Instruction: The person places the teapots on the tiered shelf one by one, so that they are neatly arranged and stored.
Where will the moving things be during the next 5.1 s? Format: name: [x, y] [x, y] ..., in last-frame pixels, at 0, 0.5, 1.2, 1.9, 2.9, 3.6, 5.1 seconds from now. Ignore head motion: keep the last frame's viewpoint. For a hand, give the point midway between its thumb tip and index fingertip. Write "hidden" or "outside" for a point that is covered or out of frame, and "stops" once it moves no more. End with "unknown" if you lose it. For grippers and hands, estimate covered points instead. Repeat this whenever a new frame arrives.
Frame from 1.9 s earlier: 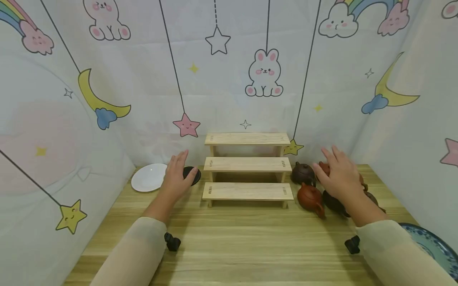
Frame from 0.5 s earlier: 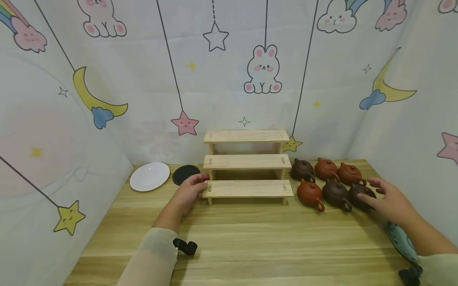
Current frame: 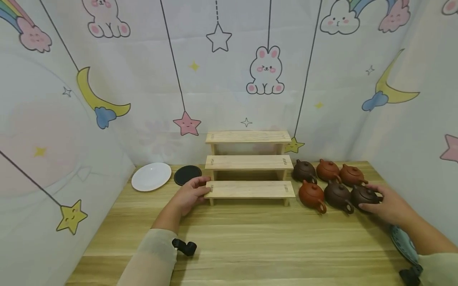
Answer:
dark brown clay teapot: [364, 197] [364, 197] [348, 177] [285, 166] [227, 129] stops
right hand: [355, 193] [355, 193] [336, 174] [277, 165] [221, 127] [221, 127] [318, 172]

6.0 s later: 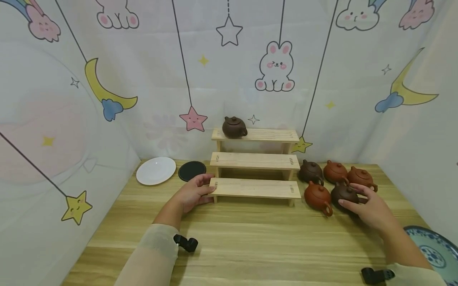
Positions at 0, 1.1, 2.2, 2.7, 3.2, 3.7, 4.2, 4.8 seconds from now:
dark brown clay teapot: [343, 196] [348, 191] [290, 144] [274, 127] stops
right hand: [339, 190] [343, 186] [285, 140] [270, 124] [267, 123] [273, 124] [284, 138] [303, 166]

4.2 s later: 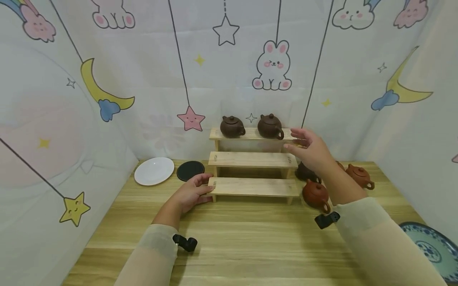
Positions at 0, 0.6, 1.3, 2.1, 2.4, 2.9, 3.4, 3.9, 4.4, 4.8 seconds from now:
red clay teapot: [315, 195] [315, 195] [315, 194] [315, 193] [314, 192] [308, 180] [262, 167] [239, 153] [234, 152] [234, 153]
right hand: [282, 137] [301, 164] [311, 181] [307, 189] [307, 188] [300, 174] [255, 164] [232, 149] [228, 149] [233, 149]

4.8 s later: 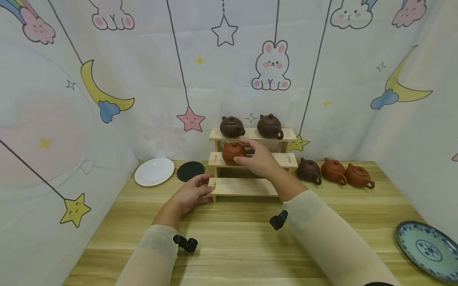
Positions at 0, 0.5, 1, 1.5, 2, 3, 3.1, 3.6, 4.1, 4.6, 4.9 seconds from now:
red clay teapot: [357, 176] [357, 176] [357, 176] [357, 176] [358, 175] [343, 167] [336, 166] [300, 163] [271, 154] [263, 154] [263, 153]
right hand: [232, 149] [271, 156] [323, 166] [354, 165] [350, 170] [334, 162] [327, 162] [293, 161] [264, 152] [255, 151] [256, 151]

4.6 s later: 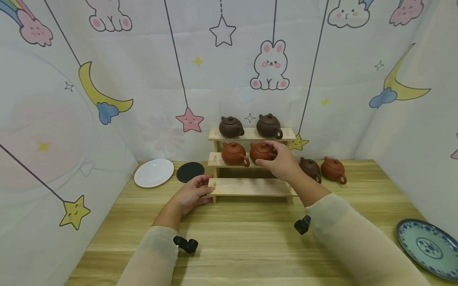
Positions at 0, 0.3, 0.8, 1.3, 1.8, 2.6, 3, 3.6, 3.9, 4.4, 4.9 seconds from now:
red clay teapot: [332, 169] [332, 169] [332, 169] [332, 169] [332, 169] [331, 168] [333, 167] [327, 172] [307, 180] [266, 189] [240, 183]
right hand: [255, 151] [255, 150] [276, 156] [313, 165] [330, 161] [325, 163] [326, 162] [318, 168] [299, 176] [260, 186] [234, 179]

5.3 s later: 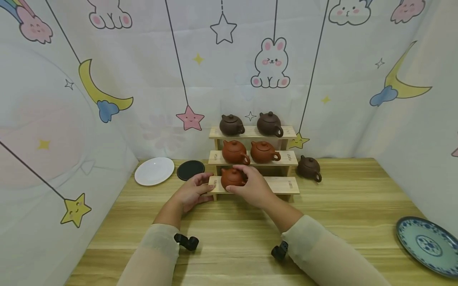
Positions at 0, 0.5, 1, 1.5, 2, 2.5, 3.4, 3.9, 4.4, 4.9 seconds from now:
dark brown clay teapot: [308, 168] [308, 168] [308, 168] [308, 168] [308, 168] [309, 167] [312, 168] [318, 173] [301, 180] [279, 181]
right hand: [226, 175] [227, 176] [255, 178] [291, 177] [305, 172] [306, 164] [305, 164] [309, 168] [294, 175] [272, 176]

